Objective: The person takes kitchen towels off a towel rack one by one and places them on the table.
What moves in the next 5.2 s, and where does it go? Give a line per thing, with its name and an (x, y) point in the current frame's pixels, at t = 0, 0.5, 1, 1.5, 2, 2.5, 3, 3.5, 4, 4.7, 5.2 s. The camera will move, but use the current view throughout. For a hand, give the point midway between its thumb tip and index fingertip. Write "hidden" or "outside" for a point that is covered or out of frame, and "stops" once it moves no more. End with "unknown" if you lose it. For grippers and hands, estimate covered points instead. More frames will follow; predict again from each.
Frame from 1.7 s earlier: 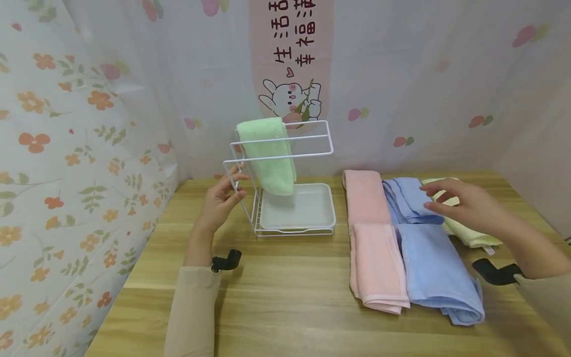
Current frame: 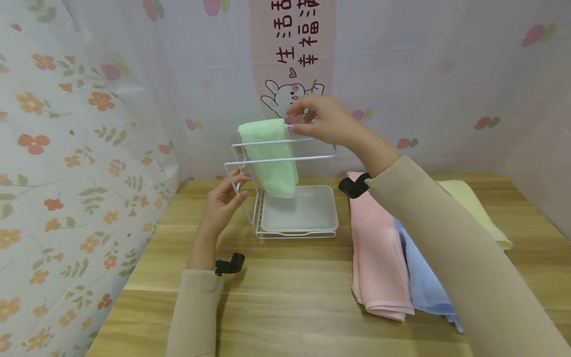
light green towel: (271, 157) (271, 157) (272, 157) (273, 155) (276, 154) (278, 148) (274, 145) (279, 137) (286, 135) (310, 127) (329, 130)
right hand: (292, 122) (279, 126) (280, 129) (281, 126) (283, 123) (284, 116) (283, 113) (297, 109) (311, 118) (345, 125) (376, 139)

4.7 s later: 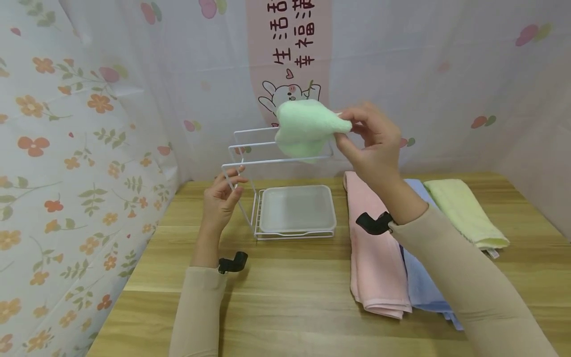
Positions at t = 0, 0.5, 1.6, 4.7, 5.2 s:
light green towel: (306, 127) (324, 130) (388, 132) hidden (500, 283)
right hand: (340, 125) (371, 139) (455, 139) unknown

